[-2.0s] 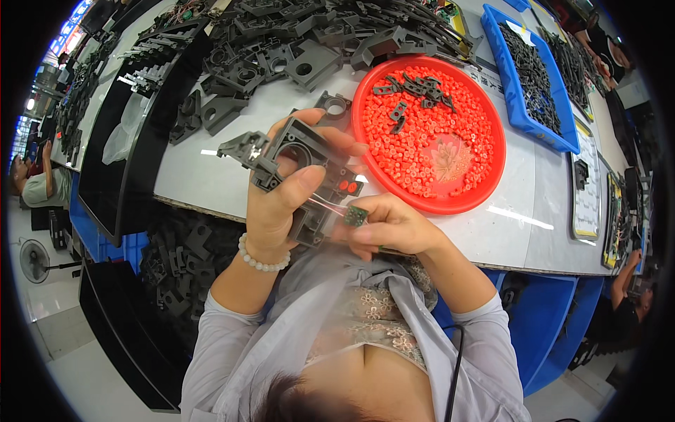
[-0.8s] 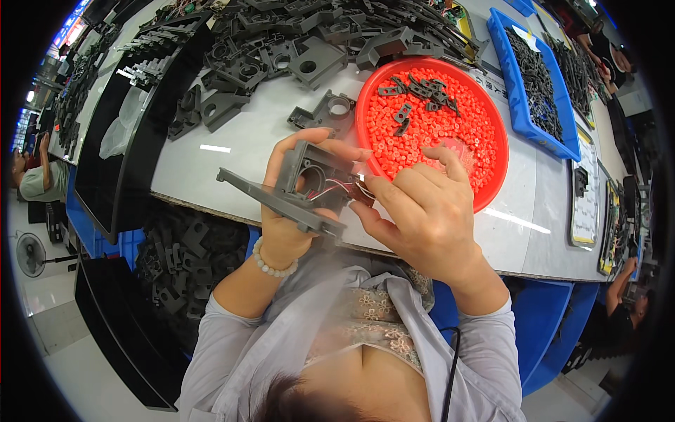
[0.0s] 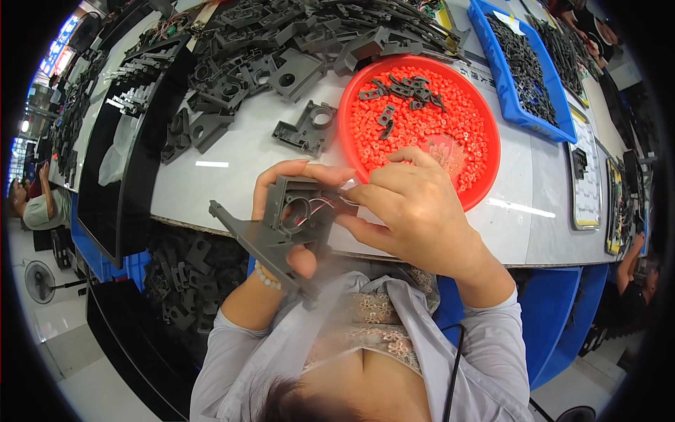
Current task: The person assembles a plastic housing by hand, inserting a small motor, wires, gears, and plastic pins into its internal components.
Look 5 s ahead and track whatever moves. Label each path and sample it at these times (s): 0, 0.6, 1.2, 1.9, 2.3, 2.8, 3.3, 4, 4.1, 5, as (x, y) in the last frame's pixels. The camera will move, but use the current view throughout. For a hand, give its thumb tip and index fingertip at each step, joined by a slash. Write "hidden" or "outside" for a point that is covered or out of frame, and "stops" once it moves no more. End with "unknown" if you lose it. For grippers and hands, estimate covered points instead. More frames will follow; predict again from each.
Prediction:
gray plastic housing with arm: (295, 219) (298, 214) (297, 213) (306, 225) (301, 220) (291, 214) (287, 206) (309, 202) (311, 208) (318, 207)
green circuit board with wires: (340, 202) (338, 200) (336, 199) (328, 204) (343, 204) (336, 200) (335, 192) (322, 229) (327, 215) (311, 186)
left hand: (309, 288)/(300, 159) (301, 277)/(295, 157) (303, 277)/(293, 155) (340, 285)/(305, 167) (310, 279)/(299, 162) (296, 259)/(289, 148) (302, 241)/(285, 140) (292, 251)/(335, 156) (291, 248)/(338, 160) (307, 197)/(339, 160)
right hand: (354, 223)/(368, 207) (350, 226)/(367, 212) (345, 223)/(364, 211) (344, 222)/(356, 205) (353, 227)/(358, 199) (369, 221)/(376, 177) (364, 219)/(369, 181) (348, 246)/(342, 230) (339, 229)/(333, 208) (341, 188)/(335, 181)

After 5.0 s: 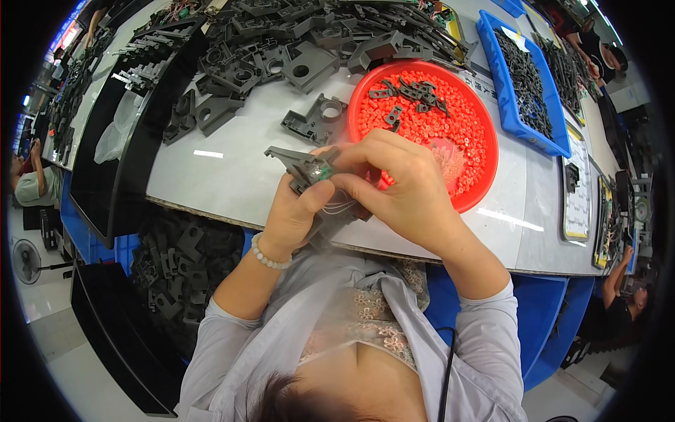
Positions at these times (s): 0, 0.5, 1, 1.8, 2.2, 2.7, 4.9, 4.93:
gray plastic housing with arm: (327, 195) (331, 198) (305, 178) (321, 187) (322, 190) (312, 196) (325, 173) (327, 172)
green circuit board with wires: (322, 174) (326, 170) (295, 161) (313, 176) (317, 180) (309, 187) (311, 157) (311, 157)
left hand: (322, 181)/(348, 152) (321, 181)/(351, 159) (300, 155)/(313, 125) (324, 172)/(321, 131) (326, 175)/(320, 138) (317, 181)/(313, 146) (309, 151)/(325, 126) (311, 150)/(326, 125)
right hand: (350, 178)/(346, 171) (345, 190)/(342, 178) (417, 189)/(419, 173) (351, 218)/(354, 221) (348, 215)/(349, 220) (341, 218)/(330, 190) (583, 189)/(576, 181) (577, 192)/(569, 184)

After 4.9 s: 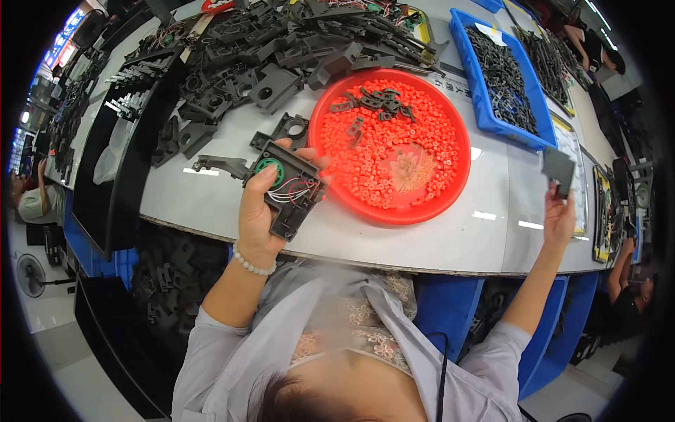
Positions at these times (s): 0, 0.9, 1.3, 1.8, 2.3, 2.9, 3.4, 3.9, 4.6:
gray plastic housing with arm: (287, 187) (287, 200) (303, 204) (291, 202) (289, 206) (285, 201) (284, 202) (281, 201) (265, 194)
green circuit board with wires: (272, 173) (272, 186) (292, 193) hidden hidden hidden hidden hidden hidden
gray plastic cover plate: (558, 170) (494, 208) (455, 211) (303, 212) (288, 211) (294, 204) (315, 208) (320, 207) (292, 196)
left hand: (269, 167)/(287, 143) (224, 190)/(289, 149) (232, 216)/(308, 154) (240, 232)/(303, 158) (240, 224)/(313, 158) (213, 206)/(289, 156) (214, 205)/(291, 157) (214, 195)/(288, 160) (226, 181)/(267, 140)
right hand: (570, 189)/(562, 182) (493, 224)/(494, 189) (442, 234)/(463, 180) (315, 236)/(310, 174) (310, 245)/(309, 165) (314, 252)/(328, 169) (313, 256)/(328, 173) (304, 256)/(322, 175) (296, 243)/(326, 168)

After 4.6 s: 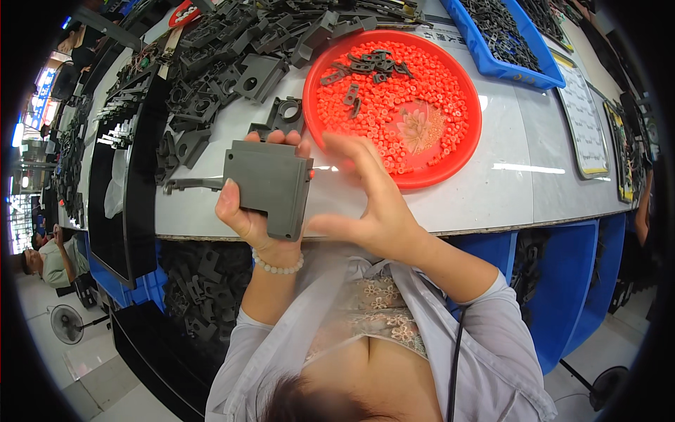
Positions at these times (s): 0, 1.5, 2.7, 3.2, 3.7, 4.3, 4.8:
gray plastic housing with arm: (265, 188) (81, 184) hidden hidden hidden hidden hidden
gray plastic cover plate: (269, 184) (82, 178) hidden hidden hidden hidden hidden
gray plastic housing with round hole: (281, 118) (281, 118) (281, 118) (281, 118) (281, 118) (287, 126) (280, 135)
left hand: (221, 185)/(254, 132) (82, 184)/(76, 182) (84, 220)/(64, 213) (227, 260)/(207, 248) (229, 238)/(224, 234) (296, 161)/(278, 125) (291, 167)/(274, 143)
right hand: (307, 231)/(322, 145) (335, 231)/(320, 198) (350, 221)/(340, 206) (326, 255)/(315, 242) (329, 415)/(340, 399) outside outside

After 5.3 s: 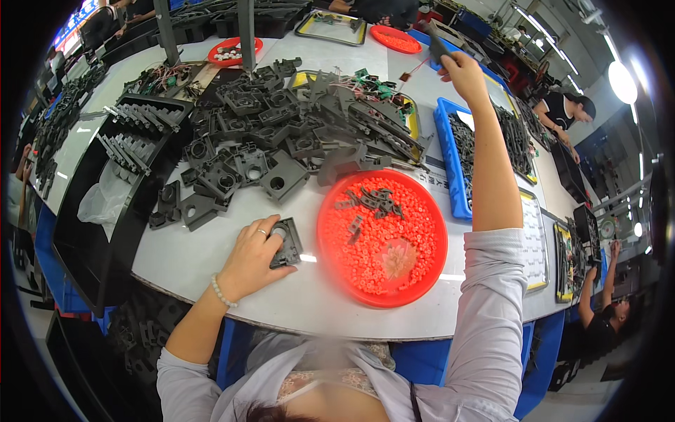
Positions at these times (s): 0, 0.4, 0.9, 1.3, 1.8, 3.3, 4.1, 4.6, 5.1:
gray plastic housing with round hole: (284, 243) (269, 241) (278, 262) (297, 262) (322, 283) (317, 297) (324, 301) (289, 301) (289, 299)
gray plastic arm with wired circuit board: (438, 47) (458, 60) (512, 83) (508, 191) (385, 273) (337, 297) (329, 301) (267, 276) (267, 275)
small gray button holder: hidden hidden hidden hidden hidden hidden hidden (398, 206) (396, 262)
left hand: (290, 269)/(277, 249) (258, 239)/(268, 216) (230, 240)/(286, 223) (251, 238)/(300, 219) (346, 317)/(311, 244) (339, 332)/(328, 261) (342, 331)/(340, 290) (291, 307)/(297, 265) (289, 305)/(295, 262)
right hand: (440, 57)/(438, 60) (468, 67)/(465, 70) (518, 96)/(505, 95) (512, 205)/(489, 189) (394, 290)/(378, 280) (356, 314)/(352, 302) (360, 310)/(351, 297) (407, 215)/(408, 208) (411, 257)/(407, 251)

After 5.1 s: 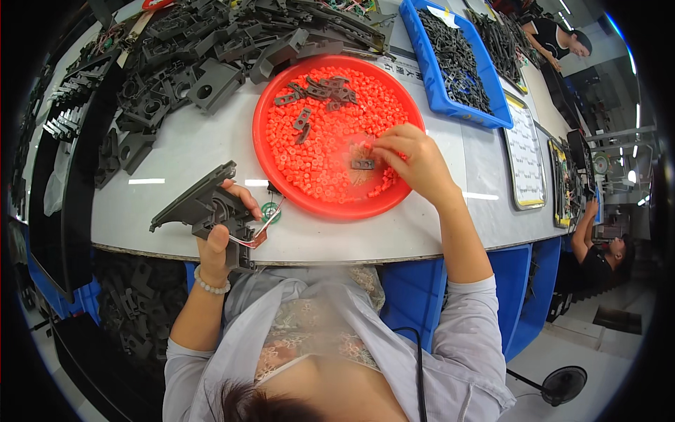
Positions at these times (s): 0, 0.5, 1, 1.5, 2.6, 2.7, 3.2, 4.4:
gray plastic housing with round hole: (227, 223) (229, 224) (228, 223) (230, 223) (230, 223) (231, 223) (230, 223) (226, 207)
gray plastic arm with wired circuit board: (194, 197) (195, 196) (196, 197) (199, 195) (202, 195) (202, 195) (201, 195) (215, 224)
left hand: (221, 229)/(231, 176) (220, 225)/(232, 177) (221, 226)/(233, 177) (225, 227)/(235, 177) (229, 225)/(241, 178) (229, 226)/(241, 179) (227, 226)/(239, 178) (239, 282)/(232, 136)
right hand: (382, 156)/(376, 148) (383, 147)/(379, 142) (380, 149)/(376, 142) (379, 168)/(370, 159) (371, 164)/(364, 154) (370, 166)/(364, 156) (379, 172)/(368, 161) (304, 225)/(283, 211)

